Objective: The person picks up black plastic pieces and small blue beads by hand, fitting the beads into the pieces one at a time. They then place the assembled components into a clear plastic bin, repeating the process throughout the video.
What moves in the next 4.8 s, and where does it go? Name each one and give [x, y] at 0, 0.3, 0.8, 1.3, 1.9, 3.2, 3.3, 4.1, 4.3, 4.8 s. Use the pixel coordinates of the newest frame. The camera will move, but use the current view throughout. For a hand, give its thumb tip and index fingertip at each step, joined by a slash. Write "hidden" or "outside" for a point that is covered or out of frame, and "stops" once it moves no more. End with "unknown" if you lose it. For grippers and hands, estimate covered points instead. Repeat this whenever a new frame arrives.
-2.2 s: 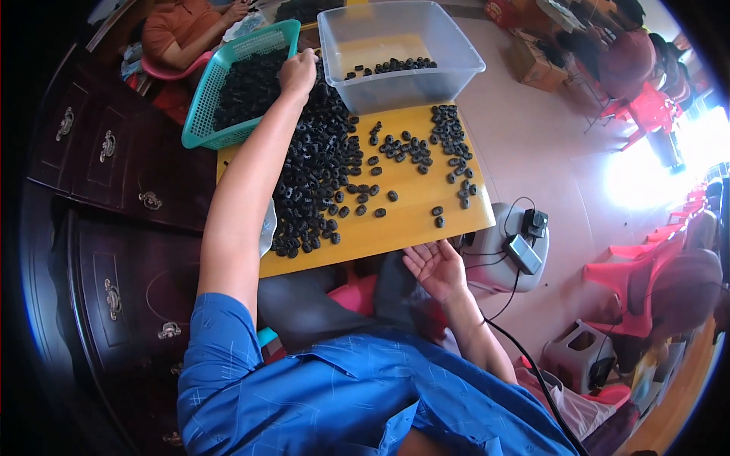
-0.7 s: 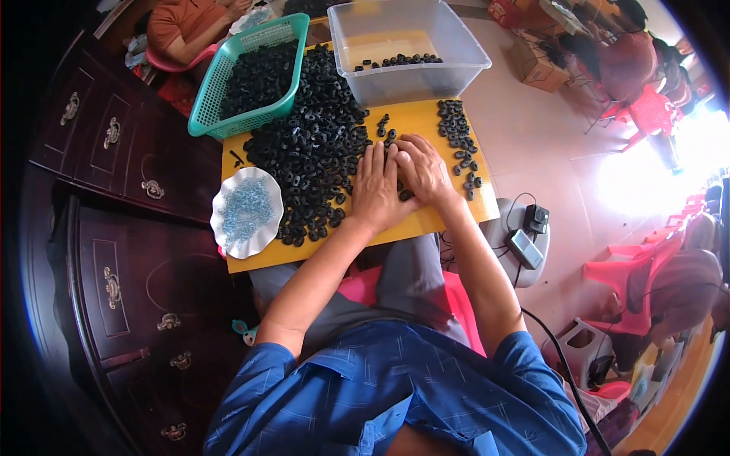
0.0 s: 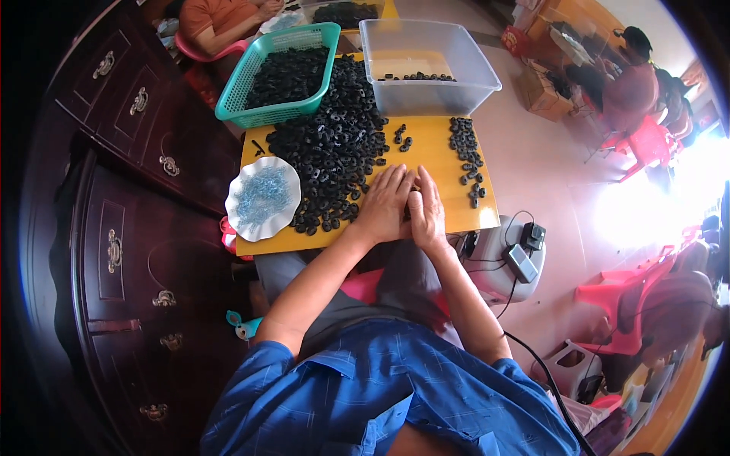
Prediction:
handful of black plastic pieces: [409, 203] [417, 206] [422, 199] [422, 206] [387, 163] hidden hidden hidden hidden hidden
left hand: [416, 207]/[411, 171] [425, 215]/[421, 177] [424, 214]/[423, 192] [421, 205]/[417, 199] [397, 164]/[387, 159] [356, 80]/[348, 70] [342, 77]/[336, 75] [415, 193]/[409, 184] [409, 192]/[403, 184] [401, 185]/[398, 179]
right hand: [412, 193]/[422, 169] [435, 187]/[434, 172] [435, 187]/[435, 171] [432, 188]/[424, 176] [438, 188]/[426, 176] [417, 194]/[420, 181] [424, 188]/[422, 178] [461, 186]/[445, 172] [458, 186]/[441, 174] [441, 183]/[423, 180]

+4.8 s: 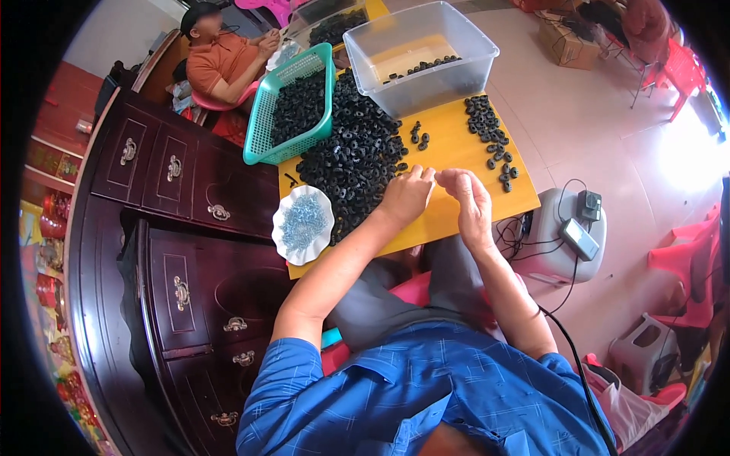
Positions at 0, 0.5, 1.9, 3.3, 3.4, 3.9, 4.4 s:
left hand: [431, 183]/[427, 178] [422, 181]/[422, 176] [406, 128]/[412, 122] [320, 235]/[319, 230] [320, 236]/[320, 231] [322, 231]/[321, 231] [321, 230]/[319, 229]
right hand: [462, 175]/[445, 175] [458, 177]/[442, 177] [434, 193]/[428, 195] [438, 168]/[437, 159] [437, 169]/[437, 160] [444, 167]/[442, 165] [437, 180]/[428, 172]

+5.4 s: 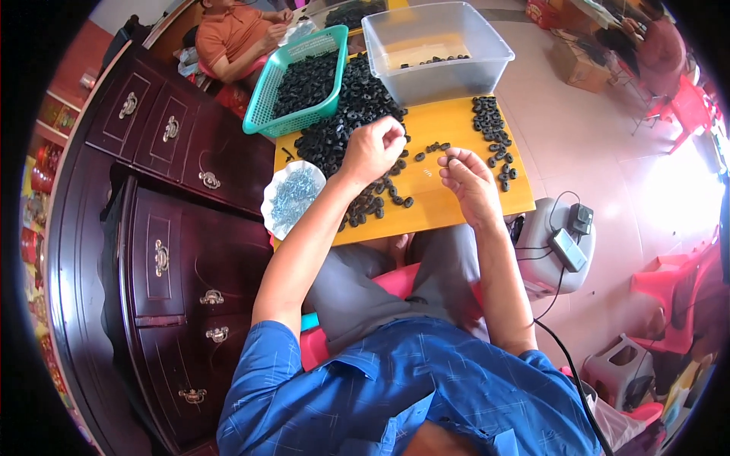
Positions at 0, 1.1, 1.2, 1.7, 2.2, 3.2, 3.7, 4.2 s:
black oval plastic piece: [449, 161] [407, 247] [408, 247] [404, 212] [413, 189] [418, 184] [423, 177] [415, 182]
left hand: [401, 138]/[398, 136] [483, 173]/[487, 168] [483, 175]/[486, 171] [410, 156]/[408, 154] [397, 190]/[399, 187] [401, 187]/[403, 183] [405, 184]/[405, 177] [408, 184]/[410, 175]
right hand: [454, 160]/[449, 152] [410, 253]/[398, 250] [411, 251]/[399, 248] [408, 214]/[398, 211] [418, 188]/[411, 184] [423, 183]/[412, 175] [433, 172]/[425, 167] [422, 178]/[417, 175]

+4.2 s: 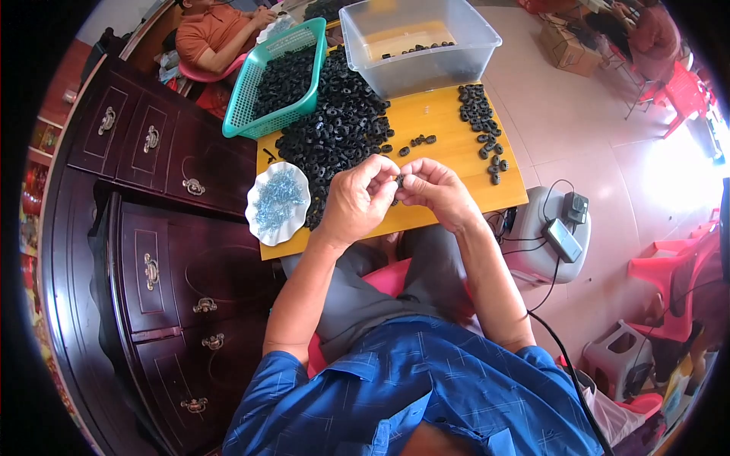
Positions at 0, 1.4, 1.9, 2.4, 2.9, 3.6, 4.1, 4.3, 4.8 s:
black oval plastic piece: [400, 180] [433, 152] [420, 162] [419, 161] [416, 161] [405, 178] hidden hidden hidden
left hand: [393, 182]/[394, 174] [400, 134]/[405, 139] [411, 152]/[413, 157] [409, 158]/[410, 155] [412, 169]/[415, 148] [405, 186]/[408, 165] [282, 103]/[269, 78] [370, 128]/[373, 116] [429, 143]/[430, 137]
right hand: [407, 175]/[403, 172] [442, 152]/[436, 148] [427, 163]/[425, 157] [423, 163]/[424, 161] [429, 160]/[426, 161] [415, 169]/[413, 172] [409, 180]/[413, 171] [412, 180]/[416, 172] [418, 174]/[419, 174]

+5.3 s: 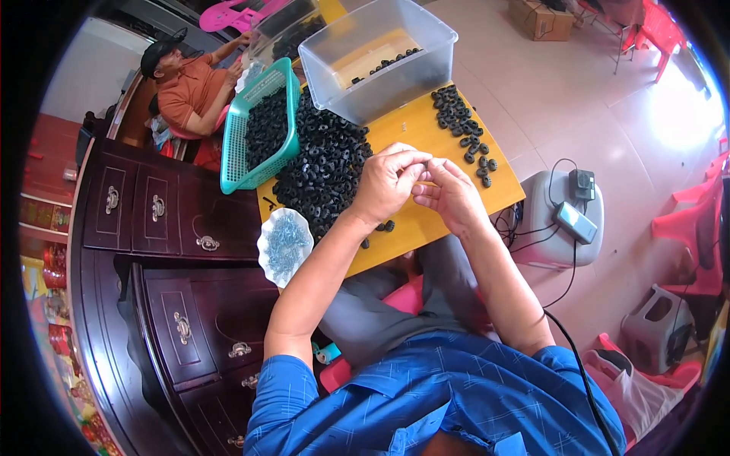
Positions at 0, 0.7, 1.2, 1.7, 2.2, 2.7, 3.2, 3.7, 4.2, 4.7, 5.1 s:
black oval plastic piece: hidden [429, 163] [427, 162] [425, 162] [405, 176] [409, 182] [433, 159] [412, 169] [387, 202] [401, 202] [401, 196]
small pale blue bead: [404, 125] hidden hidden [398, 137] [399, 172] hidden hidden hidden hidden hidden hidden
left hand: [420, 165]/[427, 158] [403, 128]/[397, 122] [403, 124]/[403, 117] [398, 139]/[397, 137] [392, 177]/[396, 173] [396, 171]/[397, 167] [413, 157]/[405, 158] [382, 169]/[379, 167] [378, 203]/[378, 203] [390, 209]/[388, 205] [390, 207]/[389, 206]
right hand: [434, 160]/[424, 165] [437, 157]/[421, 158] [434, 160]/[422, 159] [430, 161]/[424, 159] [410, 174]/[403, 172] [416, 179]/[407, 180] [440, 158]/[431, 155] [422, 167]/[413, 164] [393, 201]/[385, 203] [402, 199]/[397, 201] [398, 204]/[397, 205]

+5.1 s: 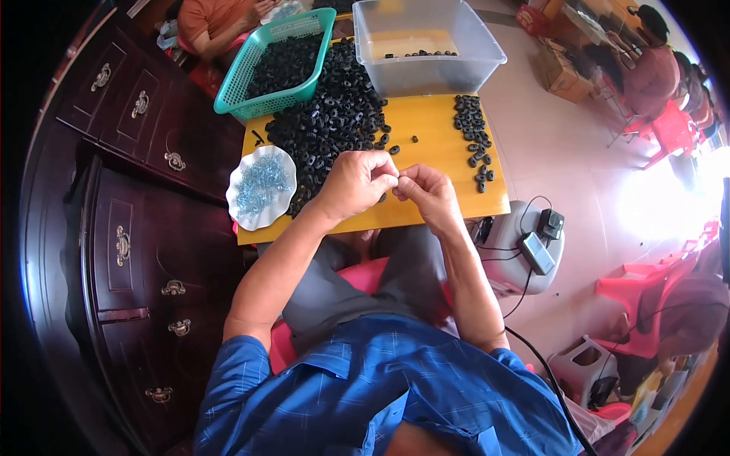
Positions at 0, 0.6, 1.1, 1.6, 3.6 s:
left hand: [393, 178]/[391, 177] [400, 172]/[405, 149] [398, 177]/[401, 165] [389, 193]/[385, 186] [411, 110]/[409, 109]
right hand: [399, 179]/[396, 179] [415, 163]/[404, 166] [409, 169]/[402, 171] [396, 183]/[389, 191] [397, 178]/[395, 177]

